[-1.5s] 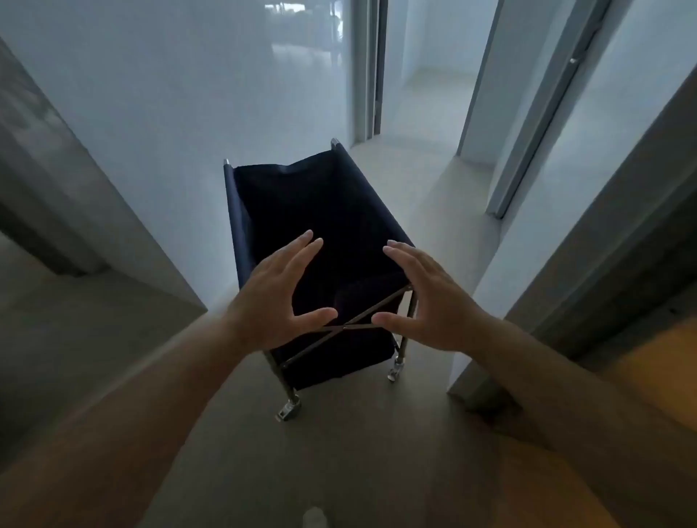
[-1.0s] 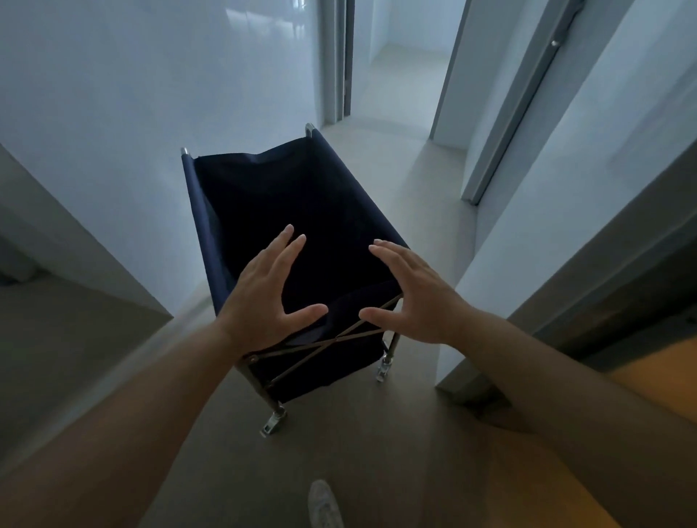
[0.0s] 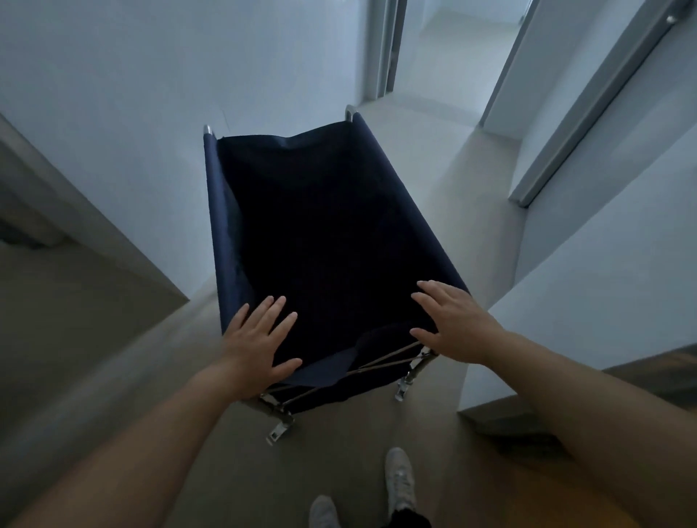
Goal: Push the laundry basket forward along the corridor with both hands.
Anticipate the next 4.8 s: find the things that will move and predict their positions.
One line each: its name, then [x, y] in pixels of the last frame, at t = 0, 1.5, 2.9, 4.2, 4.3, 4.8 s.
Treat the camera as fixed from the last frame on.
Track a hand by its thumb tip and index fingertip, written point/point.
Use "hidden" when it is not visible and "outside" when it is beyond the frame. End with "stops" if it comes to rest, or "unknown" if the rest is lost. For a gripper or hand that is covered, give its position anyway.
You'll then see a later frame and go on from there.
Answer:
navy fabric wheeled laundry cart: [327, 261] [337, 246] [385, 194] [412, 145] [414, 143] [423, 132]
left hand: [300, 357]/[292, 310] [276, 353]/[271, 332] [321, 248]/[329, 230] [353, 162]/[365, 153] [355, 158]/[367, 149] [365, 142]/[376, 135]
right hand: [411, 329]/[412, 290] [428, 312]/[435, 302] [453, 257]/[453, 243] [456, 185]/[463, 178] [457, 182]/[464, 175] [462, 163]/[467, 158]

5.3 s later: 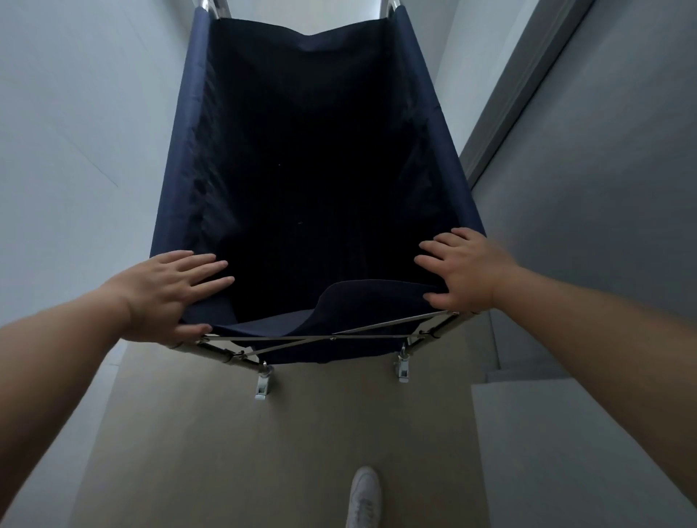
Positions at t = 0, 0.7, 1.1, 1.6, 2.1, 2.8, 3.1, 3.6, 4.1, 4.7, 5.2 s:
navy fabric wheeled laundry cart: [316, 183] [312, 131] [314, 103] [324, 72] [336, 36] [335, 13] outside outside outside outside outside
left hand: [212, 328]/[235, 274] [216, 249]/[238, 207] [219, 214]/[245, 181] [235, 175]/[255, 144] [252, 138]/[269, 113] [260, 104]/[276, 85] [257, 82]/[275, 63] [254, 54]/[270, 36] [255, 33]/[267, 25] [261, 5]/[268, 1] outside
right hand: [425, 295]/[422, 260] [410, 235]/[409, 208] [402, 201]/[403, 180] [402, 165]/[402, 149] [407, 126]/[405, 116] [407, 95]/[407, 88] [398, 72]/[396, 65] [385, 44]/[385, 40] [380, 25]/[381, 23] outside outside

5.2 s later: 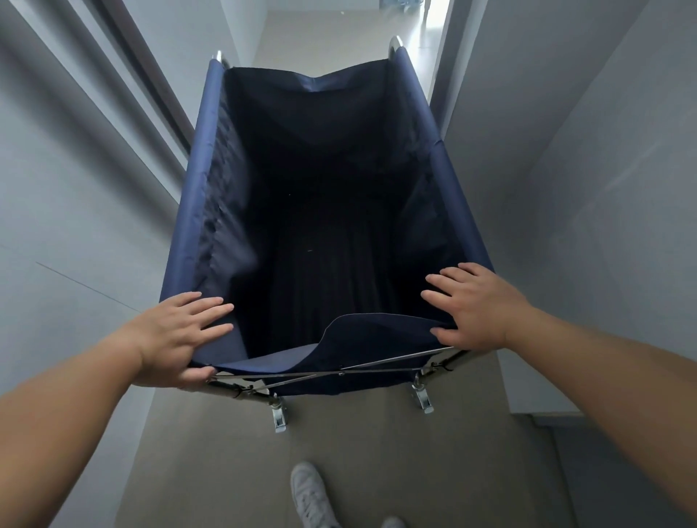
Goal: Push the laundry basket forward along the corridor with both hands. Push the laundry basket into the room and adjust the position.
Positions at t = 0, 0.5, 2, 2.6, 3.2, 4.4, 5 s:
navy fabric wheeled laundry cart: [323, 220] [301, 165] [301, 71] [295, 49] [287, 29] outside outside
left hand: [218, 369]/[237, 318] [207, 288]/[226, 255] [223, 154]/[237, 141] [225, 125]/[240, 112] [220, 100]/[238, 91] [229, 49]/[243, 41] [231, 32]/[243, 27]
right hand: [435, 332]/[434, 299] [402, 268]/[406, 245] [370, 141]/[376, 131] [364, 116]/[369, 107] [351, 91]/[359, 86] [341, 40]/[346, 38] [336, 22]/[340, 22]

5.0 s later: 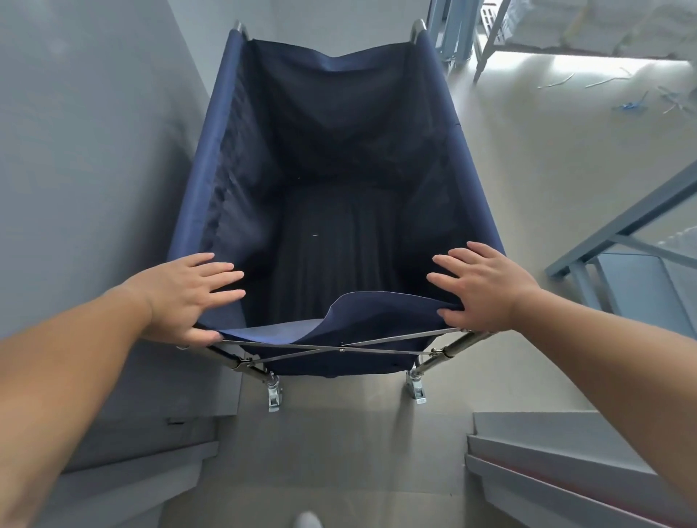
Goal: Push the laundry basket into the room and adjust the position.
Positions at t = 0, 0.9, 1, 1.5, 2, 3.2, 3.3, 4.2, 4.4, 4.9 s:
navy fabric wheeled laundry cart: [334, 202] [313, 123] [313, 118] [324, 85] [332, 57] [313, 9] [313, 6] outside outside outside
left hand: [224, 335]/[248, 286] [217, 222]/[236, 194] [219, 215]/[238, 187] [239, 175]/[254, 155] [257, 146]/[269, 128] [248, 77]/[260, 67] [249, 73]/[261, 63] [256, 35]/[265, 27] [256, 29]/[265, 21] [253, 15]/[262, 8]
right hand: [443, 311]/[442, 283] [401, 219]/[406, 202] [400, 211]/[405, 195] [405, 169]/[408, 156] [409, 131]/[410, 124] [380, 73]/[384, 70] [378, 69]/[382, 66] [371, 32]/[374, 30] [369, 27]/[372, 25] [362, 14]/[365, 12]

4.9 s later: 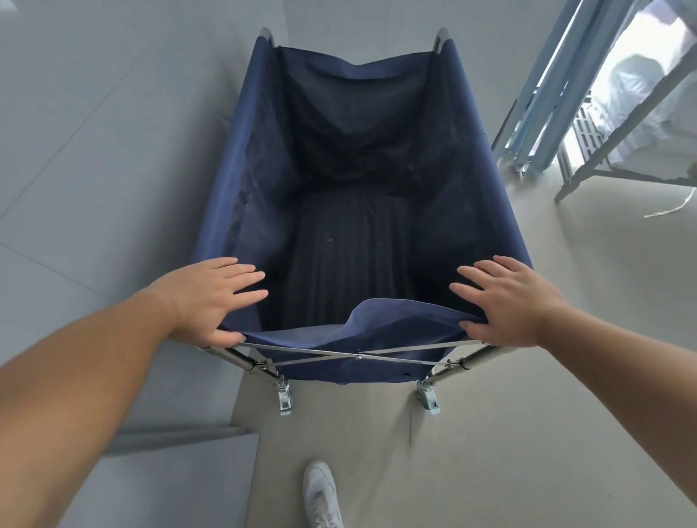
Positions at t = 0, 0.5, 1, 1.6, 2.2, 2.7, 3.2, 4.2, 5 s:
navy fabric wheeled laundry cart: [359, 212] [351, 179] [350, 154] [351, 133] [352, 121] [353, 105] [350, 104] [353, 101] [362, 85]
left hand: [247, 335]/[270, 285] [241, 273]/[263, 236] [247, 231]/[267, 201] [256, 197]/[273, 171] [260, 172]/[276, 149] [259, 148]/[277, 129] [256, 150]/[274, 131] [275, 124]/[280, 104] [259, 74]/[230, 58]
right hand: [465, 325]/[464, 295] [440, 274]/[443, 249] [430, 232]/[435, 213] [425, 201]/[427, 183] [421, 181]/[425, 167] [413, 159]/[418, 146] [410, 160]/[416, 150] [380, 135]/[386, 119] [296, 77]/[294, 60]

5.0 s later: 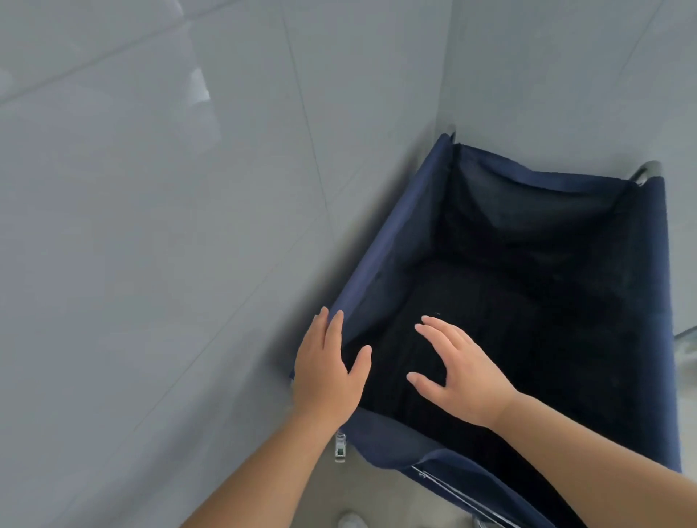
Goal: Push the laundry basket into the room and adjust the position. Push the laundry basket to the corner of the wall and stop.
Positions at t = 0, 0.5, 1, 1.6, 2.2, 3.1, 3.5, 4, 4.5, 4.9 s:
navy fabric wheeled laundry cart: [506, 327] [506, 327] [491, 306] [489, 299] [485, 295] [479, 288] stops
left hand: [364, 345]/[337, 310] [331, 343]/[296, 311] [325, 342]/[304, 322] [321, 340]/[305, 318] [319, 337]/[305, 315] [315, 344]/[310, 313] [308, 332]/[306, 309] [312, 341]/[308, 310] stops
right hand: [410, 375]/[416, 325] [343, 339]/[349, 297] [349, 308]/[339, 285] [351, 313]/[347, 311] [344, 308]/[338, 299] [339, 303]/[337, 297] [335, 300]/[331, 290] [333, 296]/[323, 278] stops

